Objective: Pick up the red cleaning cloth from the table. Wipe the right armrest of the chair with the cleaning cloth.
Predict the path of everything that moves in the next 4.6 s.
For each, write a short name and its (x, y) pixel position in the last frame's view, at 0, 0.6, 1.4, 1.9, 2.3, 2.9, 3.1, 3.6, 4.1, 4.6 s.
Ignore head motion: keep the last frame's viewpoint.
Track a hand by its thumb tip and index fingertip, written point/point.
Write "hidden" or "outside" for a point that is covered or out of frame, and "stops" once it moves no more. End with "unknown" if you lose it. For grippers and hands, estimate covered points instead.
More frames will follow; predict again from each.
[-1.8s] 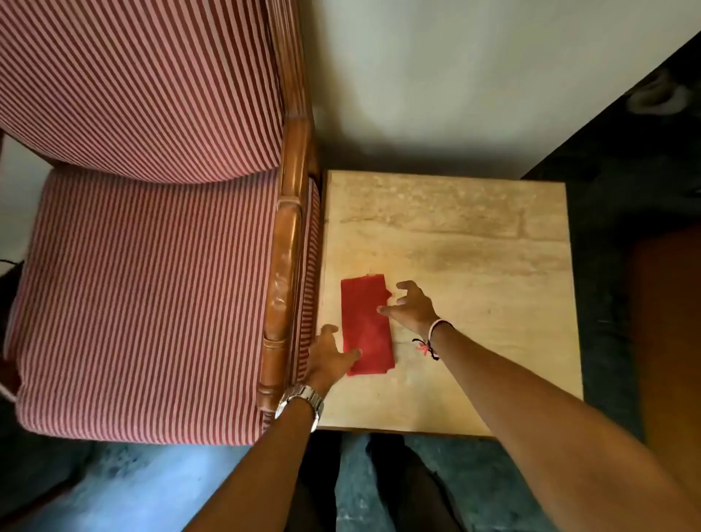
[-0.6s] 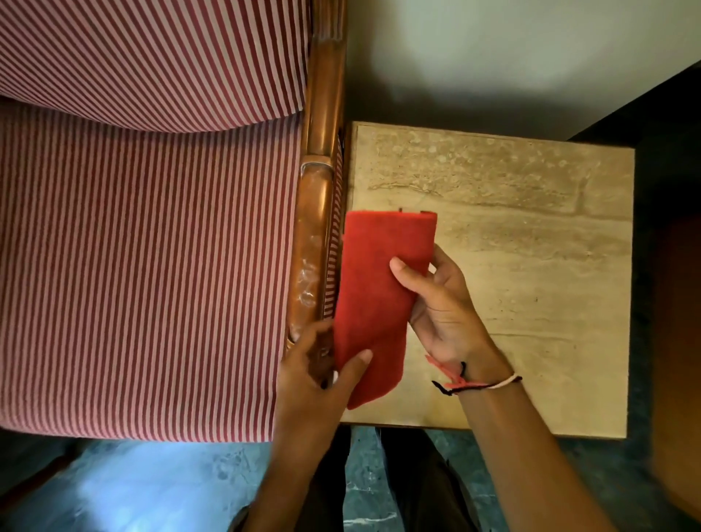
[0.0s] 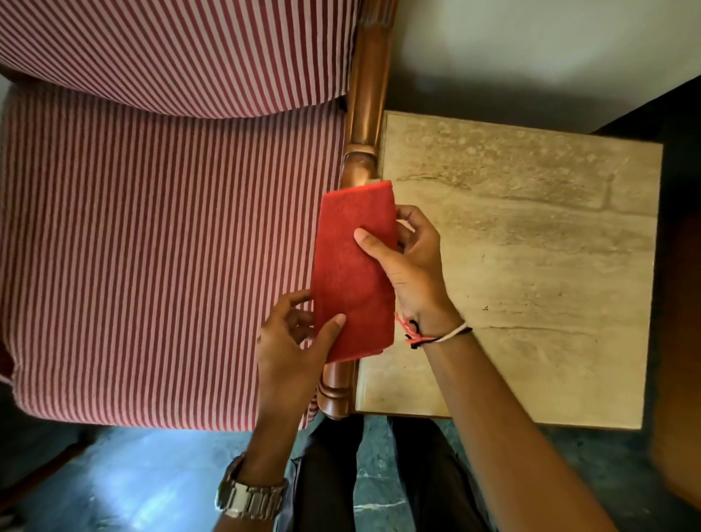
red folded cleaning cloth: (354, 272) (346, 275) (348, 265) (348, 275) (352, 248) (345, 287) (353, 233) (352, 226) (347, 281) (237, 252)
left hand: (342, 316)/(314, 289) (297, 284)/(284, 249) (297, 286)/(284, 250) (298, 288)/(283, 250) (296, 286)/(282, 250) (297, 286)/(282, 250) (296, 285)/(282, 250) (298, 285)/(284, 250) (299, 262)/(317, 273) (235, 290)/(240, 273)
right hand: (358, 231)/(376, 217) (315, 256)/(339, 211) (321, 245)/(343, 201) (318, 260)/(338, 214) (320, 239)/(341, 188) (316, 278)/(333, 224) (323, 224)/(339, 167) (320, 222)/(340, 166) (360, 221)/(382, 203) (226, 195)/(245, 181)

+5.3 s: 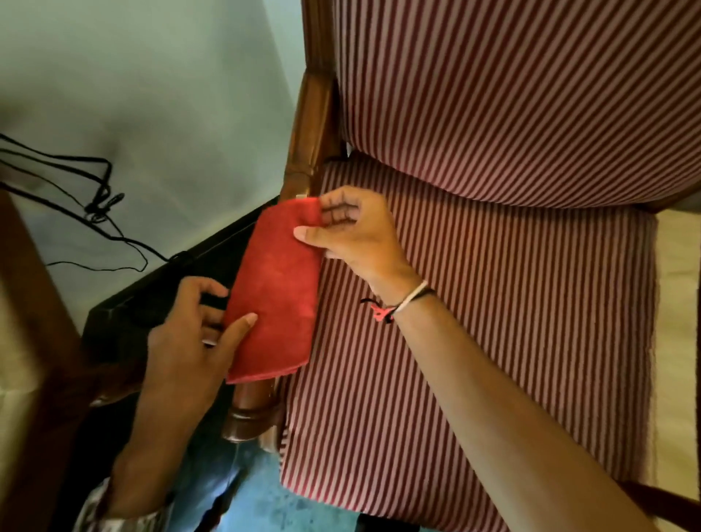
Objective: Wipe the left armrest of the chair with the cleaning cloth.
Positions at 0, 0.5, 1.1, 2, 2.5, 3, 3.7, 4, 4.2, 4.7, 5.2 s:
red folded cleaning cloth: (276, 290) (274, 285) (268, 309) (280, 254) (286, 230) (288, 228) (285, 243) (276, 285) (286, 243) (282, 258) (276, 303)
left hand: (257, 318)/(229, 293) (313, 286)/(290, 237) (303, 297)/(290, 250) (313, 252)/(300, 201) (317, 231)/(306, 172) (318, 231)/(313, 170) (315, 247)/(307, 189) (306, 286)/(299, 229) (315, 252)/(309, 188) (312, 268)/(308, 203) (314, 297)/(283, 238)
right hand: (299, 233)/(314, 215) (349, 309)/(365, 273) (350, 307)/(366, 271) (351, 310)/(366, 272) (349, 307)/(365, 271) (349, 309)/(364, 271) (351, 310)/(366, 271) (350, 310)/(365, 271) (350, 309)/(365, 270) (350, 309)/(366, 271) (333, 283)/(349, 259)

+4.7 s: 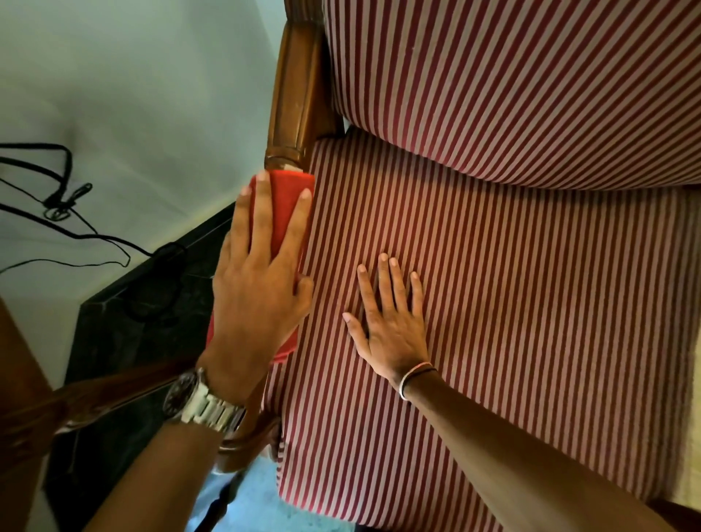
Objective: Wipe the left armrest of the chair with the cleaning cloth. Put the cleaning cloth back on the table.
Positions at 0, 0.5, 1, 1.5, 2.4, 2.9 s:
red folded cleaning cloth: (266, 263) (257, 323) (263, 321) (550, 335) outside outside
left hand: (303, 272)/(294, 196) (303, 313)/(262, 243) (240, 349)/(217, 335) (529, 372)/(513, 357) outside outside
right hand: (350, 312)/(367, 269) (328, 289)/(347, 258) (276, 274)/(296, 256) (578, 286)/(578, 266) outside outside

